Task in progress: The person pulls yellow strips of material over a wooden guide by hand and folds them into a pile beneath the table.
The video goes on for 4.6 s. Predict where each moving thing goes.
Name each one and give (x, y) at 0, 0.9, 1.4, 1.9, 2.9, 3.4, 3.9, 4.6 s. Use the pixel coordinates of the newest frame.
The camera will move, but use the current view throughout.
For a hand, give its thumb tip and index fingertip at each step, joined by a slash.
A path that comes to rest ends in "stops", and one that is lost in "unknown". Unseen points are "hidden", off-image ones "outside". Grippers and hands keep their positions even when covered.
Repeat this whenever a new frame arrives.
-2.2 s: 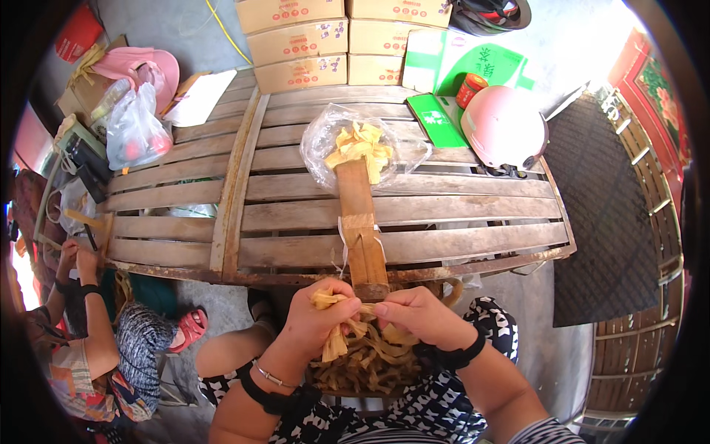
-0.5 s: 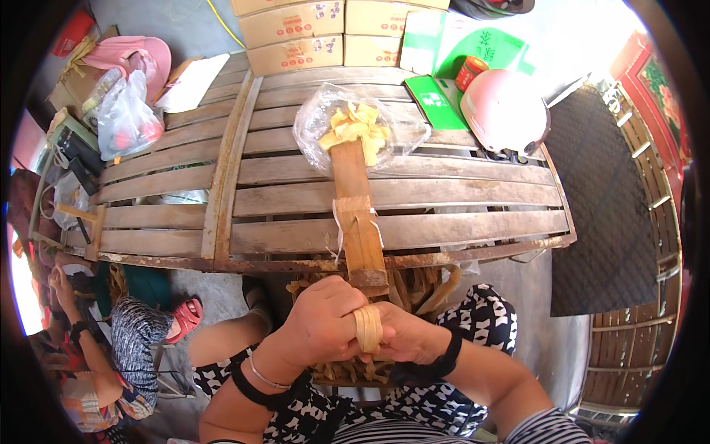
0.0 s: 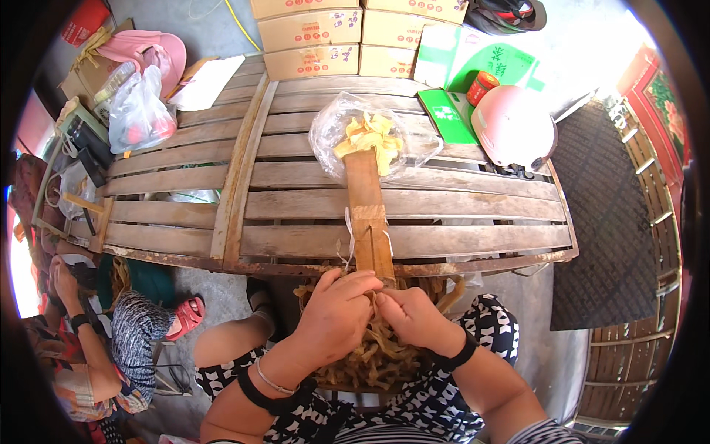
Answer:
long yellow strip: (373, 297) (369, 266) (486, 281) (396, 348) (365, 301) (361, 297) (365, 265) (377, 293)
bunch of knotted yellow strip pieces: hidden hidden (310, 268) hidden hidden (329, 291) (329, 262) (330, 285)
left hand: (369, 309)/(371, 302) (356, 264)/(358, 265) (337, 253)/(350, 256) (404, 359)/(405, 359) (364, 310)/(369, 300) (362, 292)/(363, 287) (354, 259)/(352, 264) (359, 272)/(370, 278)
right hand: (378, 308)/(380, 314) (390, 272)/(400, 271) (514, 256)/(533, 263) (378, 329)/(387, 320) (370, 311)/(376, 314) (383, 292)/(383, 327) (385, 268)/(399, 269) (378, 304)/(387, 295)

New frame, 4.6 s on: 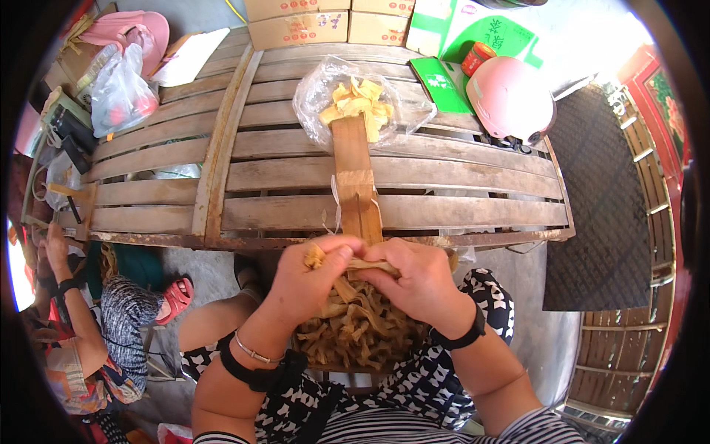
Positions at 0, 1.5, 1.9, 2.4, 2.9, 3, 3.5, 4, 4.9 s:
long yellow strip: (366, 266) (350, 291) (338, 268) (369, 228) (386, 328) (381, 322) (354, 277) (354, 282) (359, 241)
bunch of knotted yellow strip pieces: (315, 259) (292, 279) (315, 271) (312, 236) (354, 336) (345, 353) (345, 302) (320, 284) (319, 241)
left hand: (346, 244)/(358, 250) (336, 268)/(340, 271) (346, 267)/(346, 262) (337, 231)/(334, 238) (386, 318)/(391, 323) (392, 339)/(401, 339) (370, 283)/(369, 266) (345, 280)/(349, 278) (344, 240)/(346, 239)
right hand: (367, 279)/(377, 269) (369, 277)/(368, 318) (367, 273)/(364, 309) (381, 234)/(395, 231) (377, 282)/(373, 281) (382, 273)/(378, 277) (372, 273)/(362, 272) (364, 285)/(369, 306) (376, 243)/(388, 246)

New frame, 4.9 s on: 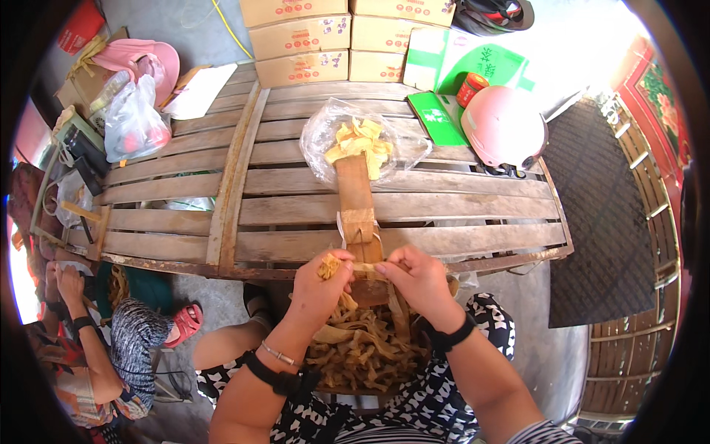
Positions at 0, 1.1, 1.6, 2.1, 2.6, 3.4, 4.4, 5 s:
long yellow strip: (366, 269) (376, 310) (361, 297) (362, 315) (357, 295) (368, 285) (368, 290) (367, 302)
bunch of knotted yellow strip pieces: (330, 270) (360, 328) (347, 311) (320, 317) (324, 304) (327, 300) (324, 297) (329, 304)
left hand: (353, 268)/(355, 267) (367, 314)/(387, 297) (364, 304)/(367, 288) (348, 302)/(355, 302) (349, 285)/(351, 280) (352, 289)/(351, 281) (356, 308)/(357, 281) (355, 291)/(350, 291)
right hand: (382, 270)/(393, 273) (373, 308)/(374, 324) (383, 295)/(376, 295) (378, 303)/(370, 334) (370, 303)/(356, 303) (375, 300)/(378, 277) (389, 295)/(381, 308) (385, 302)/(382, 318)

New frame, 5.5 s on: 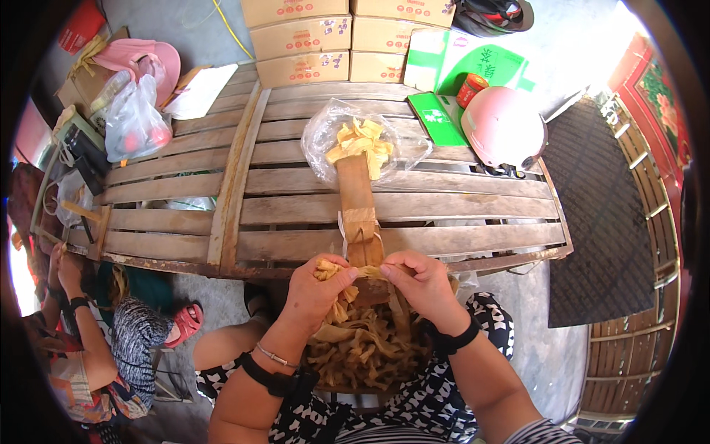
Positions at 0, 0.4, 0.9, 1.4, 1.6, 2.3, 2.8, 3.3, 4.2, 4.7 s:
long yellow strip: (371, 272) (384, 258) hidden hidden hidden hidden hidden hidden hidden hidden
long yellow strip: hidden hidden hidden hidden hidden (371, 349) (533, 347) (413, 331) (371, 298) (395, 346)
bunch of knotted yellow strip pieces: (332, 282) (331, 270) (330, 262) (332, 273) (333, 269) (368, 307) hidden hidden hidden hidden
left hand: (357, 273)/(352, 266) (349, 267)/(341, 266) (353, 254)/(347, 257) (357, 280)/(346, 279) (362, 273)/(354, 274) (379, 317)/(368, 304) (367, 330)/(362, 319) (379, 336)/(382, 310) (375, 304)/(379, 292) (413, 355)/(424, 346)
right hand: (388, 275)/(390, 272) (396, 261)/(398, 258) (399, 169)/(401, 157) (427, 245)/(419, 239) (387, 343)/(382, 334) (405, 359)/(394, 354) (589, 366)/(561, 370) (442, 357)/(439, 349) (385, 301)/(385, 292) (385, 308)/(391, 312)

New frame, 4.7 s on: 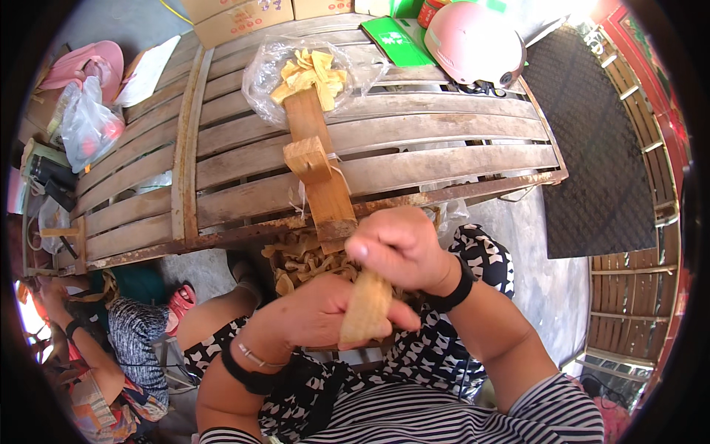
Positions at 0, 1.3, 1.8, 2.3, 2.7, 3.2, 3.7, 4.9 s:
long yellow strip: (367, 305) (321, 251) (339, 252) (347, 200) (358, 307) (339, 282) (335, 257) (342, 204)
bunch of knotted yellow strip pieces: hidden hidden hidden (289, 228) (332, 287) (335, 310) (337, 284) (289, 219)
left hand: (391, 314)/(404, 300) (301, 240)/(311, 241) (329, 247)/(323, 245) (307, 214)/(304, 217) (365, 299)/(379, 305) (360, 285)/(350, 257) (334, 270)/(340, 253) (310, 207)/(312, 203)
right hand: (346, 260)/(358, 263) (359, 256)/(357, 297) (358, 246)/(365, 265) (363, 203)/(365, 197) (351, 260)/(341, 260) (341, 285)/(337, 286) (341, 273)/(350, 268) (358, 202)/(368, 197)

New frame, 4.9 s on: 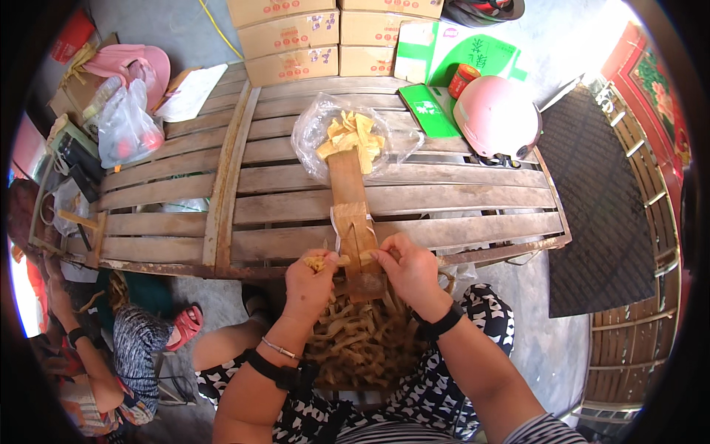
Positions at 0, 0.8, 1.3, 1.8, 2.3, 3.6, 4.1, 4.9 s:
long yellow strip: (369, 256) (366, 316) (358, 302) (355, 290) (357, 264) (357, 302) (352, 291) (380, 242)
bunch of knotted yellow strip pieces: (317, 263) (356, 334) (358, 322) (317, 292) (320, 264) (353, 320) (312, 301) (317, 264)
left hand: (339, 255)/(340, 252) (376, 324)/(382, 306) (363, 311)/(363, 301) (353, 296)/(355, 286) (346, 261)/(345, 259) (361, 309)/(361, 295) (333, 283)/(341, 283) (336, 258)/(338, 254)
right hand: (383, 256)/(393, 253) (371, 321)/(369, 327) (372, 312)/(377, 313) (383, 294)/(377, 323) (379, 264)/(391, 261) (376, 305)/(372, 305) (382, 296)/(375, 326) (395, 254)/(403, 255)

